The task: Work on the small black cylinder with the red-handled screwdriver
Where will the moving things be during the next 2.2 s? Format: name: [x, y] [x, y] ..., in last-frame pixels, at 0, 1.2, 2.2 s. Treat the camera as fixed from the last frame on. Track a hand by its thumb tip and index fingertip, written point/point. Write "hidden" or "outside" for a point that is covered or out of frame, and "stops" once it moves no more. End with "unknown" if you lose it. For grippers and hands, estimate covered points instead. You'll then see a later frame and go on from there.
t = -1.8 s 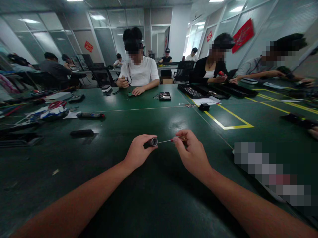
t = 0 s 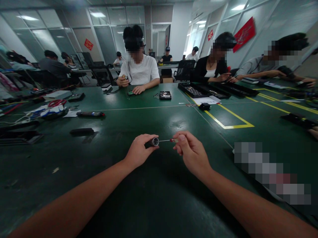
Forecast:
small black cylinder with silver rim: [153, 143] [151, 141] [169, 162]
red-handled screwdriver: [172, 140] [177, 134] [179, 133]
left hand: [157, 147]/[159, 137] [155, 144]/[157, 135] [175, 170]/[175, 162]
right hand: [178, 135]/[173, 140] [183, 128]/[182, 132] [186, 126]/[183, 129]

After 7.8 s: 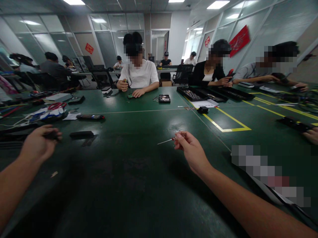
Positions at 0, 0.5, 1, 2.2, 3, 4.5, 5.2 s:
small black cylinder with silver rim: hidden [144, 131] [153, 141] [152, 143] [154, 145] [154, 144] [154, 140]
red-handled screwdriver: [173, 139] [179, 140] [177, 136] [170, 144] [172, 140] [172, 143] [177, 137]
right hand: [176, 133]/[175, 136] [181, 129]/[180, 138] [182, 130]/[179, 132] [173, 142]/[167, 141] [177, 137]/[174, 134] [178, 137]/[172, 142] [183, 130]/[180, 136]

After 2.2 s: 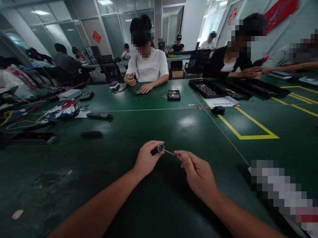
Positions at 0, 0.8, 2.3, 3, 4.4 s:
small black cylinder with silver rim: [158, 149] [160, 152] [160, 150] [160, 147] [187, 147]
red-handled screwdriver: [177, 156] [180, 151] [180, 156] [186, 147] [201, 141]
left hand: [161, 151]/[164, 143] [163, 155]/[166, 146] [164, 153]/[166, 144] [162, 151]/[165, 141] [192, 152]/[188, 147]
right hand: [181, 154]/[174, 152] [186, 150]/[183, 144] [187, 151]/[179, 153] [193, 140]/[189, 145] [216, 137]/[209, 139]

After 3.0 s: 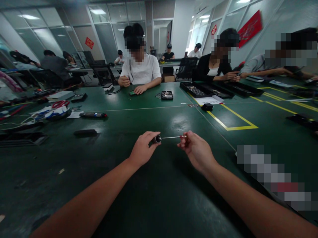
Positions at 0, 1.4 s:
small black cylinder with silver rim: [157, 139] [182, 140]
red-handled screwdriver: [180, 137] [193, 128]
left hand: [158, 143]/[161, 134] [186, 144]/[183, 140]
right hand: [186, 129]/[183, 135] [205, 122]/[199, 126]

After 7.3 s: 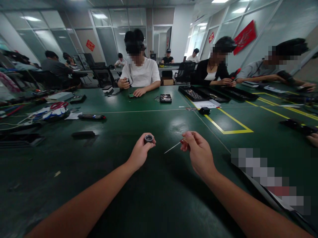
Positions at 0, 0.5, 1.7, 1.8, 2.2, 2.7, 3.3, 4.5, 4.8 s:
small black cylinder with silver rim: [149, 139] [154, 148] stops
red-handled screwdriver: [181, 141] [174, 144] [172, 152] [174, 152] [173, 146] [173, 145] [177, 142] stops
left hand: [154, 144]/[153, 139] [158, 152]/[161, 147] [160, 151]/[161, 143] stops
right hand: [185, 131]/[182, 137] [179, 140]/[175, 140] [178, 147]/[169, 153] [177, 145]/[170, 148] [177, 144]/[172, 145] [178, 142]/[175, 142] [183, 136]/[179, 139] [185, 132]/[183, 137] [185, 135]/[180, 137]

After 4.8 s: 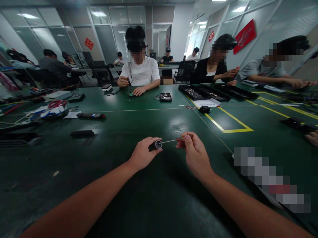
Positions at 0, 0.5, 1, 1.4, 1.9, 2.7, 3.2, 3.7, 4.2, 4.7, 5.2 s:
red-handled screwdriver: [178, 139] [175, 142] [173, 142] [173, 143] [174, 143] [176, 140] [174, 141] [173, 142] [177, 138] [173, 141] [171, 143]
right hand: [185, 133]/[181, 136] [182, 137]/[177, 140] [178, 141]/[174, 137] [176, 142]/[174, 139] [179, 140]/[175, 140] [182, 134]/[179, 136] [180, 137]/[175, 141] [178, 141]/[173, 140] [185, 131]/[180, 135] [178, 139]/[174, 138] [176, 142]/[171, 142]

